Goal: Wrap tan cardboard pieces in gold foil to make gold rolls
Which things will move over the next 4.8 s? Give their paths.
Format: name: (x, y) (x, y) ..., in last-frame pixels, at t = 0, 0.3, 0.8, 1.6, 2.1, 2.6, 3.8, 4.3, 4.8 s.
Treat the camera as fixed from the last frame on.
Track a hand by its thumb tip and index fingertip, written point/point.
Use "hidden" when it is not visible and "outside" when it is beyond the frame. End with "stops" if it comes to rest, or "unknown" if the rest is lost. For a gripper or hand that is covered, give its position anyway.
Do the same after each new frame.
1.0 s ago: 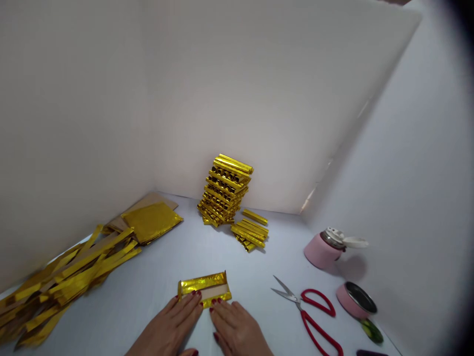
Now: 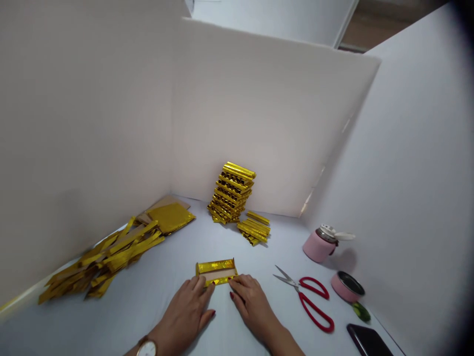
left hand: (210, 309)/(215, 287) (207, 305)/(212, 291) (202, 303)/(208, 294) (198, 283)/(204, 287) (196, 285)/(204, 286) (193, 282)/(206, 281) (200, 269)/(201, 277) (200, 266)/(201, 275) (196, 267)/(201, 272)
right hand: (235, 293)/(225, 284) (235, 293)/(225, 284) (236, 293)/(226, 284) (238, 283)/(228, 277) (238, 280)/(229, 278) (235, 279)/(229, 274) (235, 269)/(230, 274) (235, 270)/(231, 269) (236, 271)/(233, 270)

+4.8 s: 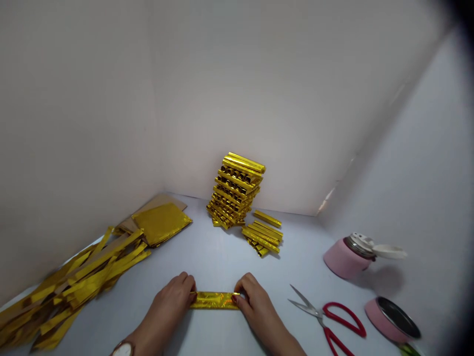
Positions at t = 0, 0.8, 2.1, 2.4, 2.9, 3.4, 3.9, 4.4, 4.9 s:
folded gold foil piece with tan backing: (215, 300) (212, 323) (217, 321) (218, 321) (219, 319) (218, 319) (216, 321) (217, 319) (214, 323)
left hand: (188, 293)/(194, 298) (186, 312)/(192, 321) outside/(215, 330) (201, 355)/(219, 336) outside/(215, 331) outside/(220, 328) outside/(220, 328) outside/(219, 328) outside/(217, 332)
right hand: (240, 296)/(236, 296) (241, 316)/(239, 326) (253, 337)/(234, 322) (252, 337)/(234, 326) (254, 334)/(236, 323) (236, 341)/(228, 311) outside/(216, 309) (239, 321)/(237, 291) (219, 299)/(220, 274)

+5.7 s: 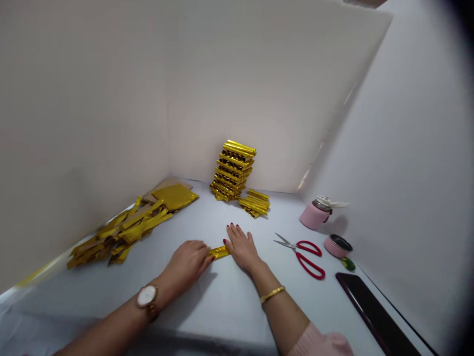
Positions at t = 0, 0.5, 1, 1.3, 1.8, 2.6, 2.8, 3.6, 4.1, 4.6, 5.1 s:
folded gold foil piece with tan backing: (218, 253) (227, 252) (228, 250) (229, 249) (229, 249) (223, 252) (214, 254) (219, 253) (222, 251) (220, 253) (222, 238)
left hand: (215, 258)/(216, 255) (235, 270)/(227, 244) (236, 270)/(227, 244) (235, 270)/(227, 244) (235, 270)/(228, 245) (212, 279)/(216, 258) (211, 282)/(216, 257) (205, 283)/(213, 260) (203, 282)/(212, 260) (206, 260)/(214, 258) (216, 229)/(212, 220)
right hand: (226, 240)/(227, 227) (230, 238)/(230, 226) (241, 234)/(241, 225) (243, 230)/(245, 221) unknown

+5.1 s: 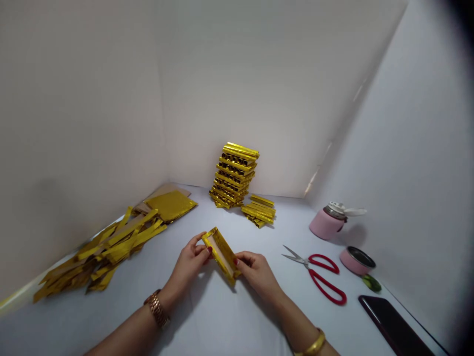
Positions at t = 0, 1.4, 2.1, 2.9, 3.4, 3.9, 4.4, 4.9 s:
left hand: (215, 246)/(211, 234) (208, 253)/(213, 253) (202, 270)/(206, 275) (202, 267)/(208, 273) (199, 262)/(200, 271) (198, 262)/(198, 268) (198, 262)/(201, 269) (207, 282)/(215, 271)
right hand: (233, 260)/(227, 263) (241, 261)/(239, 257) (241, 271)/(236, 274) (240, 265)/(240, 270) (241, 261)/(241, 269) stops

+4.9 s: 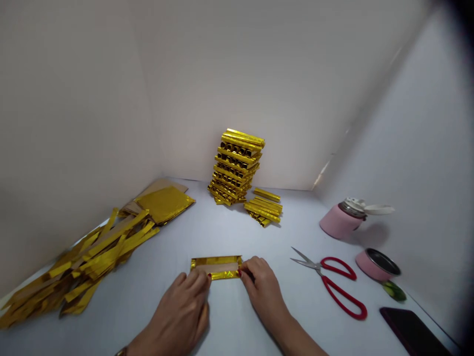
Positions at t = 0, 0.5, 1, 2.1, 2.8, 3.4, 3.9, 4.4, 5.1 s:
folded gold foil piece with tan backing: (217, 267) (216, 268) (217, 268) (216, 268) (219, 287) (213, 291) (220, 281) (211, 287) (208, 285)
left hand: (204, 297)/(214, 282) (207, 303)/(211, 287) (202, 305)/(202, 283) (210, 300)/(205, 277) (208, 287)/(215, 267) (212, 281)/(217, 282) (214, 291)/(223, 278) (214, 315)/(219, 275) (214, 332)/(214, 273)
right hand: (247, 271)/(241, 276) (231, 291)/(218, 285) (245, 288)/(230, 282) (238, 297)/(230, 283) outside/(199, 331) (231, 296)/(217, 275) (230, 300)/(214, 287) (216, 309)/(211, 272) (209, 316)/(205, 278)

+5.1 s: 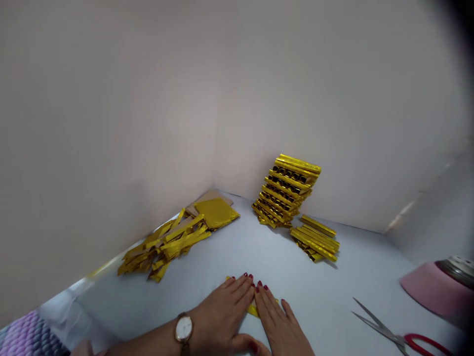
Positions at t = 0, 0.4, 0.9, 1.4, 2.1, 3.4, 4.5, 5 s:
left hand: (262, 350)/(261, 291) (203, 253)/(196, 230) (179, 248)/(191, 234) (167, 236)/(175, 216) (204, 272)/(220, 257) (239, 303)/(254, 301) (240, 287)/(240, 297) (241, 287)/(242, 295)
right hand: (251, 336)/(251, 293) (252, 335)/(249, 292) (258, 323)/(250, 293) (257, 326)/(253, 294) (248, 340)/(249, 292) (277, 321)/(265, 311) (282, 306)/(274, 308) (282, 308)/(273, 306)

